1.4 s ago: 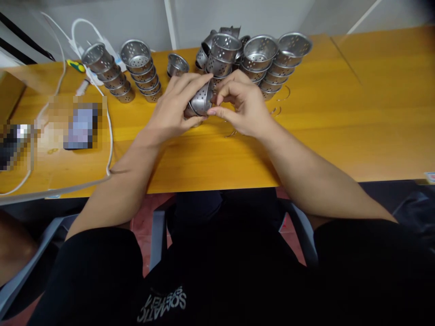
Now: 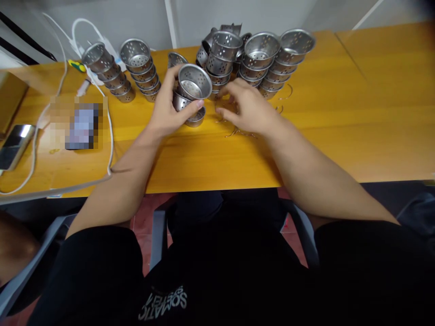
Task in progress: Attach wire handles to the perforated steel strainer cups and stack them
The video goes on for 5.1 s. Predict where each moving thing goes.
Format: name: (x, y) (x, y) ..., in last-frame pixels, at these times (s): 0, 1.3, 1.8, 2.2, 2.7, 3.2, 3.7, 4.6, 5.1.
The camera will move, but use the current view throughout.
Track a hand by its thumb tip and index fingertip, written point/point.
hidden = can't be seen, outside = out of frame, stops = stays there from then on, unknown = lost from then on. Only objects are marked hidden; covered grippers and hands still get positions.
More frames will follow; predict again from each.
perforated steel strainer cup: (194, 83) (201, 108) stops
perforated steel strainer cup: (182, 101) (172, 88) (183, 86) (197, 98) (197, 99) (195, 93) (201, 94) (202, 99) (203, 100)
left hand: (203, 100)/(199, 65) (182, 90)/(170, 73) (200, 103)/(178, 64) (211, 128)/(201, 87) (207, 129)/(208, 79) (205, 117)/(197, 77) (204, 112)/(196, 78) (208, 120)/(204, 92) (186, 100)/(181, 67)
right hand: (209, 118)/(215, 105) (199, 125)/(206, 125) (199, 119)/(196, 113) (204, 122)/(194, 108) (204, 126)/(211, 110) (212, 95)/(218, 88) (212, 117)/(217, 103) (201, 122)/(198, 115) (201, 127)/(197, 100)

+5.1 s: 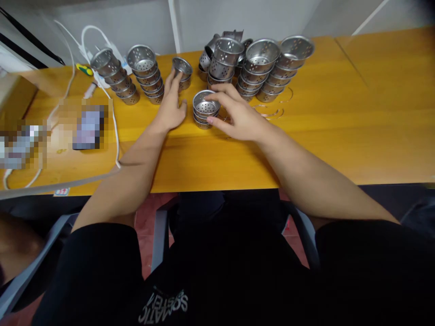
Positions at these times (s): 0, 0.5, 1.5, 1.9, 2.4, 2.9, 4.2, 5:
perforated steel strainer cup: (205, 113) (206, 111) (175, 94) (175, 94) (175, 94) (175, 94) (175, 94) hidden
perforated steel strainer cup: (205, 103) (208, 101) (173, 85) stops
perforated steel strainer cup: (204, 122) (204, 120) (176, 103) (176, 103) (176, 103) (176, 103) hidden hidden
perforated steel strainer cup: (181, 68) (181, 68) (172, 137) (203, 126) (215, 103) (212, 99) (206, 98) (176, 70)
perforated steel strainer cup: (184, 82) (182, 104) (178, 144) (206, 136) (213, 121) stops
left hand: (188, 103)/(184, 71) (199, 83)/(185, 77) (176, 155)/(174, 155) (199, 144)/(201, 143) (215, 117)/(214, 108) (215, 115)/(215, 78) (204, 113)/(214, 85) (183, 83)/(164, 49)
right hand: (203, 128)/(200, 103) (204, 128)/(200, 103) (200, 134)/(197, 101) (203, 126)/(200, 114) (210, 114)/(209, 101) (210, 112)/(214, 104) (211, 108)/(216, 103) (210, 109)/(221, 104)

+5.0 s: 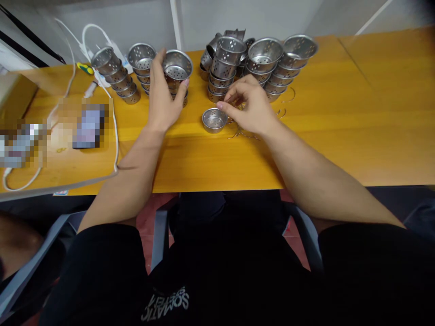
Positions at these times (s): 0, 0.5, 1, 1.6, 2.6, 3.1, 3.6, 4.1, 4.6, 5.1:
perforated steel strainer cup: hidden hidden (195, 96) (191, 99) (187, 96) (184, 94) (184, 94) (184, 94) (184, 94) hidden
perforated steel strainer cup: (176, 89) (176, 87) (195, 85) (189, 89) (185, 89) (185, 85) (185, 85) (185, 85) (185, 85) hidden
perforated steel strainer cup: hidden hidden (195, 106) (193, 107) (186, 104) (182, 102) (182, 102) (182, 102) (182, 102) hidden
perforated steel strainer cup: (177, 68) (174, 66) (184, 66) (189, 74) (187, 74) stops
perforated steel strainer cup: (214, 120) (214, 120) (214, 120) (214, 120) (214, 120) (213, 111) (210, 106) (213, 107) (215, 108) (204, 79)
left hand: (184, 82)/(166, 46) (180, 78)/(164, 54) (224, 113)/(228, 74) (196, 84)/(187, 66) (201, 84)/(203, 55) (219, 132)/(217, 93) (213, 122)/(219, 91) (212, 119)/(223, 95) (216, 113)/(226, 102) (211, 103)/(199, 56)
right hand: (211, 108)/(222, 104) (209, 109)/(219, 105) (212, 111)/(219, 108) (226, 112)/(227, 109) (226, 116)/(232, 112) (213, 126)/(210, 125) (208, 106)/(221, 116) (212, 115)/(223, 116) (218, 116)/(224, 115) (214, 123)/(223, 121)

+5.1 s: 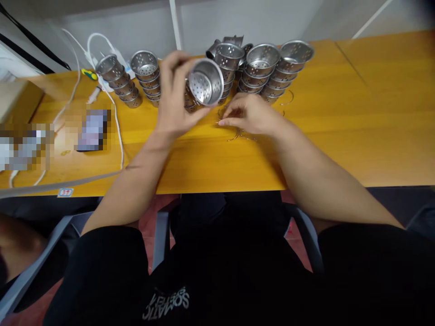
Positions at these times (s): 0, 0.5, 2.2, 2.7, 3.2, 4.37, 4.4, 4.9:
perforated steel strainer cup: (185, 78) (184, 78) (174, 72) stops
perforated steel strainer cup: (205, 83) (183, 61) (172, 59) stops
stack of steel strainer cups: (286, 70) (286, 70) (286, 70) (296, 69) (305, 68) (318, 56) stops
stack of steel strainer cups: (258, 69) (258, 69) (258, 70) (268, 68) (277, 65) stops
left hand: (211, 107)/(200, 62) (187, 78)/(167, 46) (205, 112)/(202, 99) (201, 112)/(198, 98) (204, 116)/(201, 95) (198, 116)/(204, 103) (198, 117)/(204, 103) (202, 118)/(204, 104)
right hand: (215, 125)/(223, 123) (214, 129)/(219, 129) (216, 110)/(218, 91) unknown

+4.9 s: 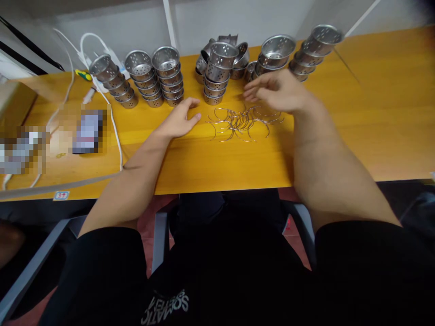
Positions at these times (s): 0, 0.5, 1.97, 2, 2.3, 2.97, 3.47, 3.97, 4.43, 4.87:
stack of steel strainer cups: (273, 56) (284, 59) stops
perforated steel strainer cup: hidden hidden (208, 52) (208, 52) (210, 53) (207, 56) (208, 56) (213, 67) (208, 84) (189, 98)
perforated steel strainer cup: hidden hidden hidden hidden hidden hidden hidden hidden (213, 92) (191, 108)
perforated steel strainer cup: hidden hidden hidden hidden hidden hidden hidden hidden (210, 104) (213, 94)
left hand: (198, 118)/(200, 104) (199, 118)/(200, 98) (200, 82)/(195, 31) (196, 83)/(195, 30) (193, 83)/(199, 27) (192, 85)/(203, 39) (199, 75)/(204, 47) (221, 85)/(211, 65) (218, 101)/(206, 86) (204, 114)/(186, 90)
right hand: (254, 97)/(241, 95) (242, 98)/(241, 91) (229, 110)/(222, 101) (228, 110)/(222, 101) (229, 109)/(224, 104) (228, 109)/(223, 105) stops

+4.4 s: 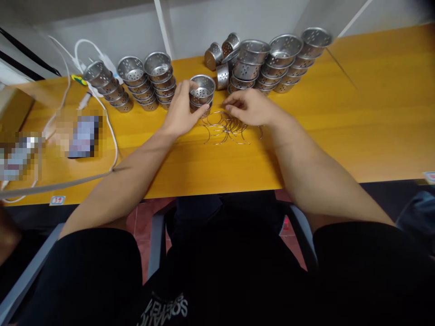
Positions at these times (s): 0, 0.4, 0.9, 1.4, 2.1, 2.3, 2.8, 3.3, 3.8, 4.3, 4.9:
perforated steel strainer cup: (202, 88) (184, 102) (182, 104) (197, 106) (197, 110) (198, 110) (193, 103) (193, 110) (190, 109) (188, 99) (205, 92)
perforated steel strainer cup: (200, 100) (179, 116) (185, 123) (185, 123) (185, 123) (185, 123) (185, 123) (185, 123) (185, 123) (185, 123) (188, 119)
perforated steel strainer cup: (202, 109) (204, 100) stops
left hand: (213, 105)/(201, 89) (198, 117)/(181, 95) (196, 118)/(183, 96) (204, 124)/(197, 97) (206, 128)/(203, 95) (205, 126)/(203, 94) (201, 125)/(195, 88) (200, 132)/(199, 98) (193, 130)/(192, 97) (192, 118)/(182, 91) (200, 128)/(190, 93)
right hand: (221, 115)/(220, 110) (223, 114)/(221, 110) (222, 116)/(220, 111) (194, 123)/(193, 110) (197, 131)/(203, 128) (200, 122)/(208, 120) (201, 125)/(204, 114) (199, 132)/(207, 125) (207, 124)/(211, 119) (210, 130)/(218, 120) (207, 109)/(212, 103)

